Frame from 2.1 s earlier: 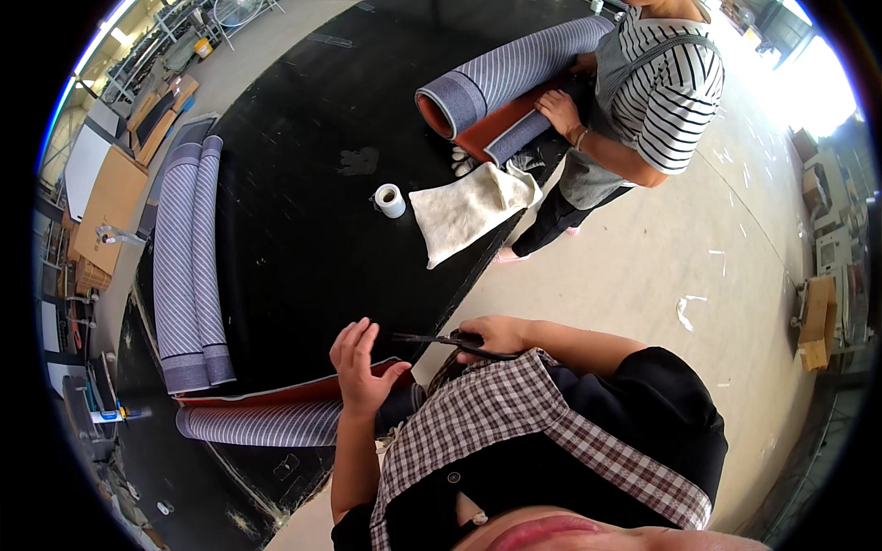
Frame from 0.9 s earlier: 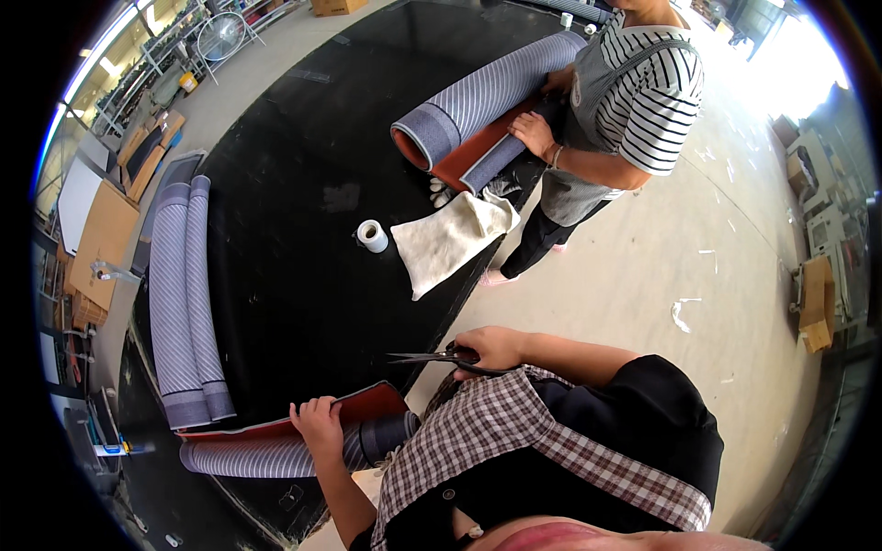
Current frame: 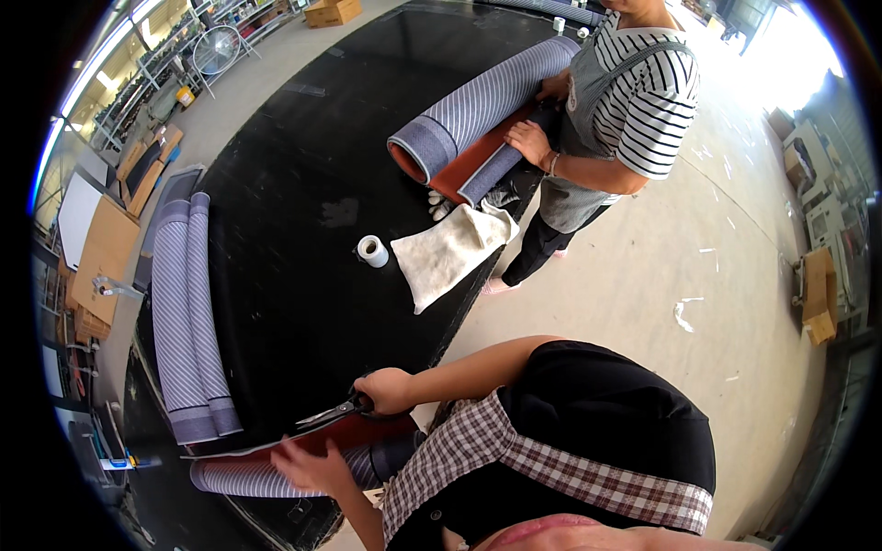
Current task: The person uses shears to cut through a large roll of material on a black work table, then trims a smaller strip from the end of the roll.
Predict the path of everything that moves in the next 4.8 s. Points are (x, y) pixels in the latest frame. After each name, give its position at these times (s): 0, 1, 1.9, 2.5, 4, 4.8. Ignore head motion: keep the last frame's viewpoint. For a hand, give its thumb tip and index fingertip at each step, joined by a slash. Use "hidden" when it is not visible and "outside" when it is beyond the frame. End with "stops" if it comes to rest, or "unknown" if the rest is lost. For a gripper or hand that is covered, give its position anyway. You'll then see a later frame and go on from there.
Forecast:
black-handled shears: (345, 408) (381, 383) (424, 377) (401, 391) (417, 379) (430, 347)
striped gray mat roll with red backing: (287, 467) (242, 444) (307, 346) (292, 356) (290, 338) (281, 349)
left hand: (322, 443)/(288, 445) (277, 486)/(240, 472) (283, 377)/(282, 346) (296, 390)/(271, 368) (393, 389)/(389, 366) (330, 410)/(288, 397)
right hand: (370, 409)/(366, 398) (399, 411)/(391, 395) (424, 402)/(425, 386) (410, 409)/(410, 391) (423, 405)/(427, 384) (427, 379)/(433, 362)

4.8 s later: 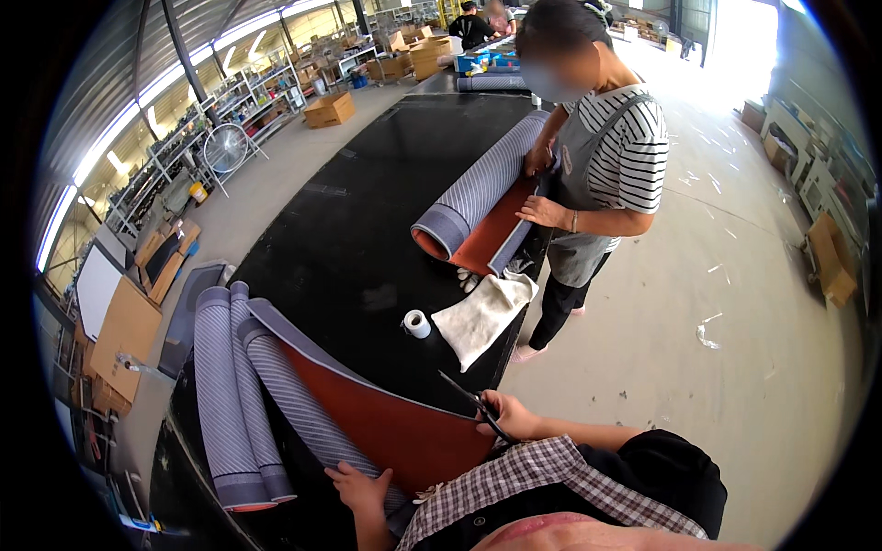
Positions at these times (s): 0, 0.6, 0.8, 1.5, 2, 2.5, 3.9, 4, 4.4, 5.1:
black-handled shears: (475, 401) (492, 367) (484, 376) (512, 355) (521, 375) (536, 418) stops
striped gray mat roll with red backing: (338, 413) (343, 414) (343, 412) (357, 421) (358, 410) stops
left hand: (384, 473)/(341, 463) (369, 481)/(326, 455) (393, 466)/(339, 441) (366, 485)/(330, 456) (479, 400)/(469, 400) (473, 407)/(464, 408) (470, 414)/(461, 414) stops
right hand: (475, 429)/(480, 414) (483, 400)/(490, 381) (481, 407)/(485, 391) (501, 392)/(507, 375) (512, 404)/(525, 392) (541, 432)/(558, 407) (534, 439)/(554, 413) (533, 440)/(554, 414) (533, 439)/(556, 416) (535, 438)/(554, 404)

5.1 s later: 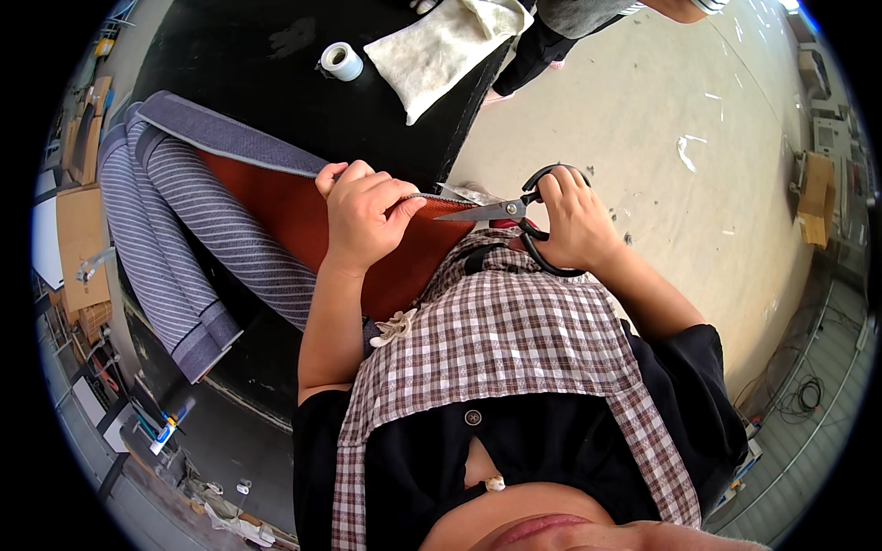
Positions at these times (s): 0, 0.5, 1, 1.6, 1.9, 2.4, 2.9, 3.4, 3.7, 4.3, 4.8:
black-handled shears: (510, 209) (504, 208) (505, 212) (501, 210) (501, 212) (504, 214) (506, 207) (492, 206) (490, 205) (493, 204) (498, 206)
left hand: (423, 196)/(409, 198) (422, 198)/(409, 198) (422, 199)/(411, 201) (422, 199)/(409, 200) (423, 200)/(410, 200) (421, 200)/(408, 201) (422, 199)/(408, 199) (425, 201)/(408, 197) (422, 202)/(399, 181) stops
right hand: (515, 236)/(545, 192) (508, 239)/(538, 196) (509, 243)/(546, 212) (507, 241)/(536, 194) (503, 245)/(537, 201) (503, 245)/(545, 216) (505, 244)/(543, 204) (495, 236)/(530, 191) (493, 236)/(529, 192) (497, 232)/(530, 194) (501, 234)/(534, 194)

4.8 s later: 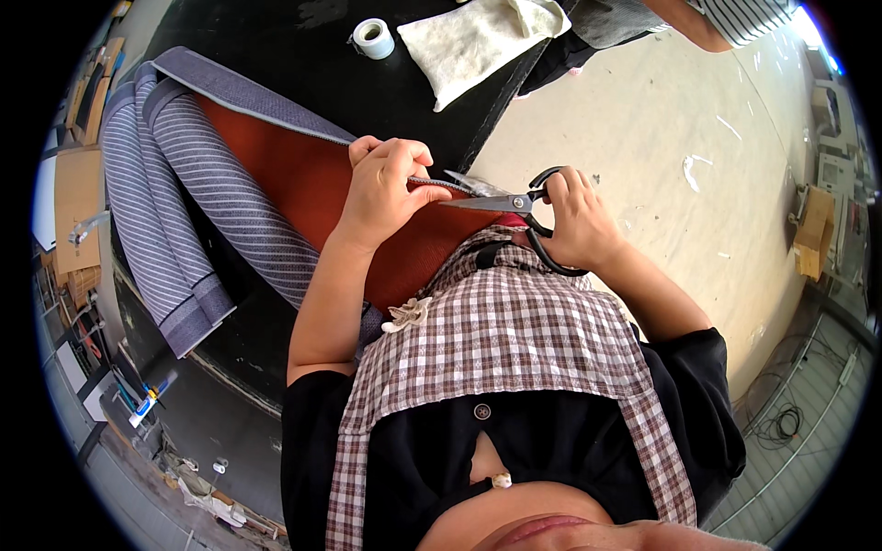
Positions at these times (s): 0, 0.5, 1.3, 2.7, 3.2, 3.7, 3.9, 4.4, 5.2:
black-handled shears: (518, 204) (509, 199) (516, 201) (508, 191) (506, 198) (510, 192) (506, 190) (504, 194) (542, 175)
left hand: (449, 191)/(423, 161) (447, 185)/(422, 159) (452, 192)/(427, 161) (427, 165)/(413, 166) (424, 166)/(410, 167) (427, 160)/(409, 164) (427, 159)/(410, 164) (424, 158)/(409, 166) (433, 158)/(420, 163)
right hand: (518, 232)/(555, 195) (509, 231)/(549, 185) (516, 229)/(551, 200) (511, 218)/(551, 185) (509, 227)/(544, 199) (512, 225)/(554, 184) (510, 220)/(549, 182) (505, 221)/(547, 193) (521, 207)/(544, 204)

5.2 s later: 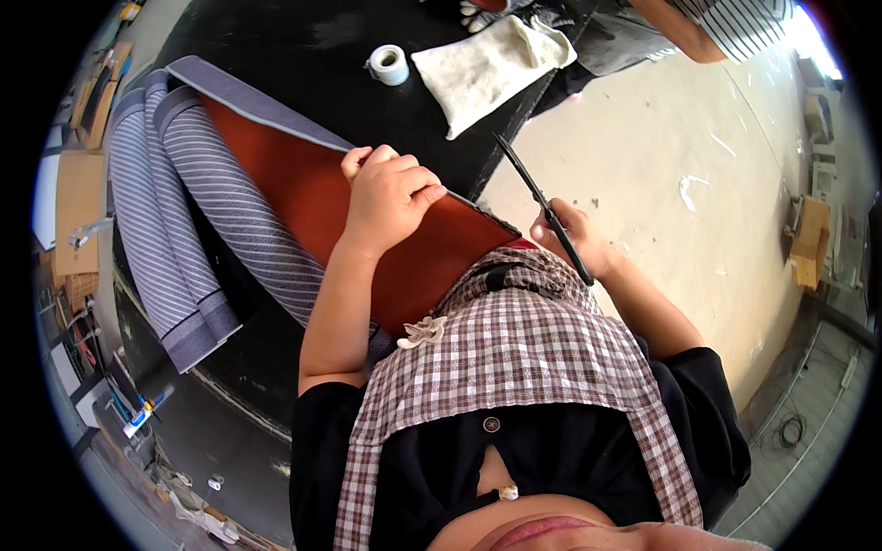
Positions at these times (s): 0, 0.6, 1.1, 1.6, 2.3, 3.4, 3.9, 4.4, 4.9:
black-handled shears: (542, 201) (393, 268) (419, 161) (435, 231) (414, 182) (484, 244) stops
striped gray mat roll with red backing: (276, 200) (278, 210) (288, 261) (341, 356) (293, 352) (302, 340) stops
left hand: (440, 185)/(428, 189) (355, 237)/(339, 213) (348, 424)/(346, 395) (270, 460)/(264, 452) (440, 293)/(398, 266) (432, 296)/(416, 309) (431, 297)/(416, 310) (430, 299)/(416, 314) (430, 295)/(409, 314)
right hand: (522, 232)/(544, 229) (417, 308)/(407, 289) (425, 202)/(433, 181) (473, 242)/(436, 203) (445, 269)/(427, 227) (521, 262)/(495, 199) (522, 272)/(501, 204) (523, 273)/(508, 207) (516, 262)/(499, 199)

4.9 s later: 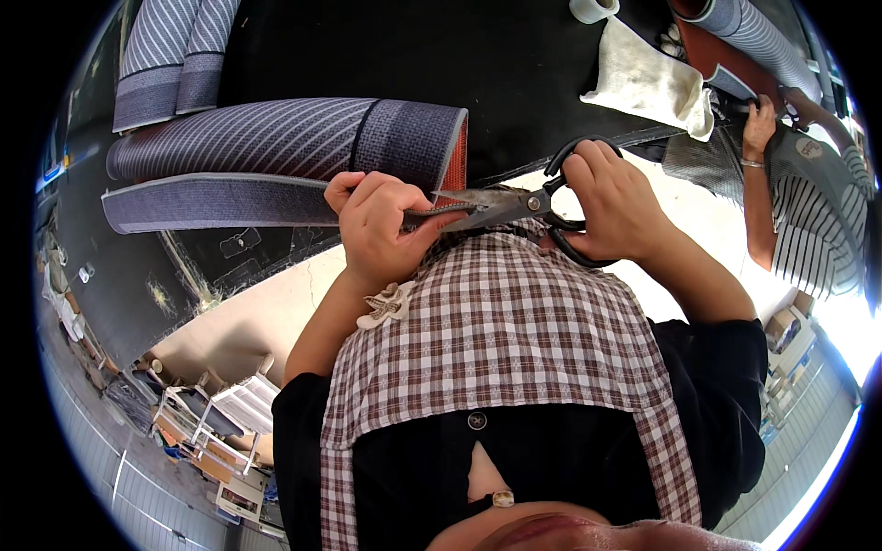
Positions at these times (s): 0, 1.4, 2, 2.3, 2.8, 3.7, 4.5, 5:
black-handled shears: (533, 204) (563, 168) (543, 186) (544, 171) (509, 166) (503, 165) (577, 158) (533, 188)
left hand: (454, 208)/(422, 211) (484, 177)/(476, 168) (463, 166)/(463, 163) (462, 166)/(460, 162) (463, 167)/(458, 167) (450, 161)/(448, 161) (313, 290)/(307, 284) (556, 180)/(579, 185)
right hand: (544, 236)/(574, 177) (553, 232)/(551, 203) (541, 222)/(582, 174) (566, 191)/(593, 151) (544, 184)/(561, 143) (531, 183)/(553, 142) (572, 198)/(589, 191) (598, 202)/(544, 257)

